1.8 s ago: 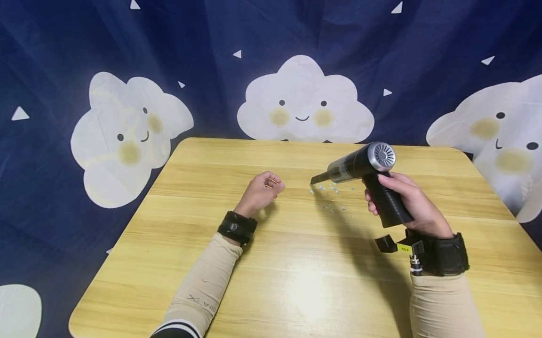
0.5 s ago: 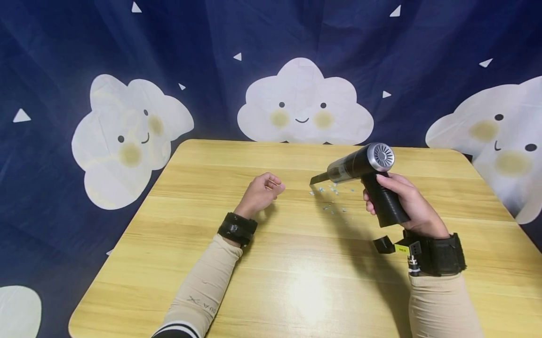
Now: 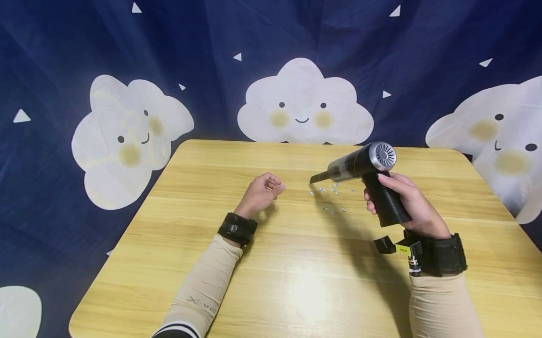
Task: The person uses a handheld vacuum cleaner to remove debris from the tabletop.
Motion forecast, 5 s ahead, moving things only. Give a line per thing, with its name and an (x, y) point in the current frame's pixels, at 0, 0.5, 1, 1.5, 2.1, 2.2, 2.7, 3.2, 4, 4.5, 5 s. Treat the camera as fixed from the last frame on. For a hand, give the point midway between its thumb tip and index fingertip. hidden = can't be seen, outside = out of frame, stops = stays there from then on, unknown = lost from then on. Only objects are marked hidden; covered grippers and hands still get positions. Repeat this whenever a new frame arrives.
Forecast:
black handheld vacuum cleaner: (368, 172) (371, 171) (373, 171) (375, 171) (376, 171) (377, 172) (377, 172) (380, 173) (386, 173) stops
left hand: (281, 187) (282, 187) (282, 187) (282, 187) (281, 187) (281, 187) (276, 194) (282, 204) (275, 214) (275, 214) unknown
right hand: (373, 181) (375, 180) (376, 179) (379, 180) (379, 180) (379, 180) (381, 181) (383, 181) (389, 180) stops

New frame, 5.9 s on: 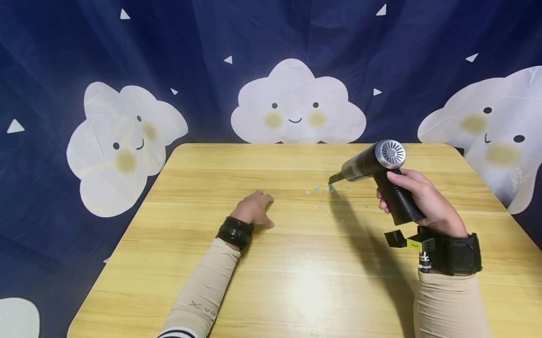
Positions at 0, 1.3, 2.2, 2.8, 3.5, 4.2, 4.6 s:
black handheld vacuum cleaner: (379, 170) (380, 170) (379, 170) (378, 170) (382, 169) (391, 168) (395, 168)
right hand: (384, 178) (385, 179) (384, 178) (383, 178) (386, 177) (395, 175) (400, 177)

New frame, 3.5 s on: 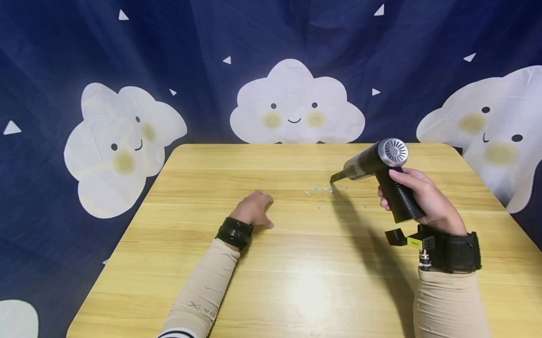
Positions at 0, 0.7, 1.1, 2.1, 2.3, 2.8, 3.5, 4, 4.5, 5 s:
black handheld vacuum cleaner: (381, 168) (390, 167) (394, 168) (395, 171) (395, 171) (400, 166) (408, 168) (390, 171) (377, 175) (377, 173)
right hand: (385, 177) (395, 174) (399, 176) (400, 179) (400, 179) (404, 175) (415, 177) (396, 178) (383, 181) (383, 181)

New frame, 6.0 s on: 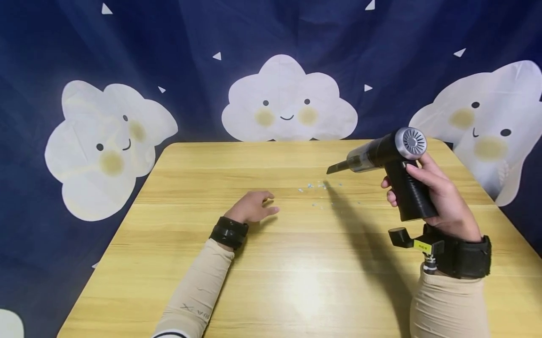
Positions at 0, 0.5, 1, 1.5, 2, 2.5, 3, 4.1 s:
black handheld vacuum cleaner: (394, 161) (403, 162) (403, 163) (396, 166) (397, 167) (393, 167) (390, 168) (385, 171)
right hand: (403, 155) (413, 154) (412, 156) (406, 160) (405, 162) (402, 164) (398, 163) (393, 164)

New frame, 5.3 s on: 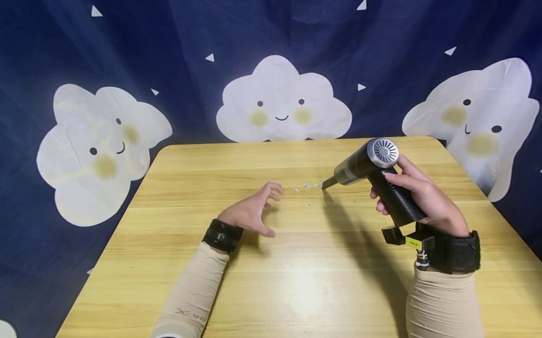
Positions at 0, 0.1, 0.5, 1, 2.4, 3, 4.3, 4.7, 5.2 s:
black handheld vacuum cleaner: (374, 170) (374, 170) (373, 170) (371, 170) (367, 169) stops
left hand: (277, 215) (276, 208) (277, 210) (270, 200) (260, 195) stops
right hand: (381, 165) (381, 165) (380, 164) (378, 164) (374, 163) (370, 165) (367, 164) (370, 164) (371, 165)

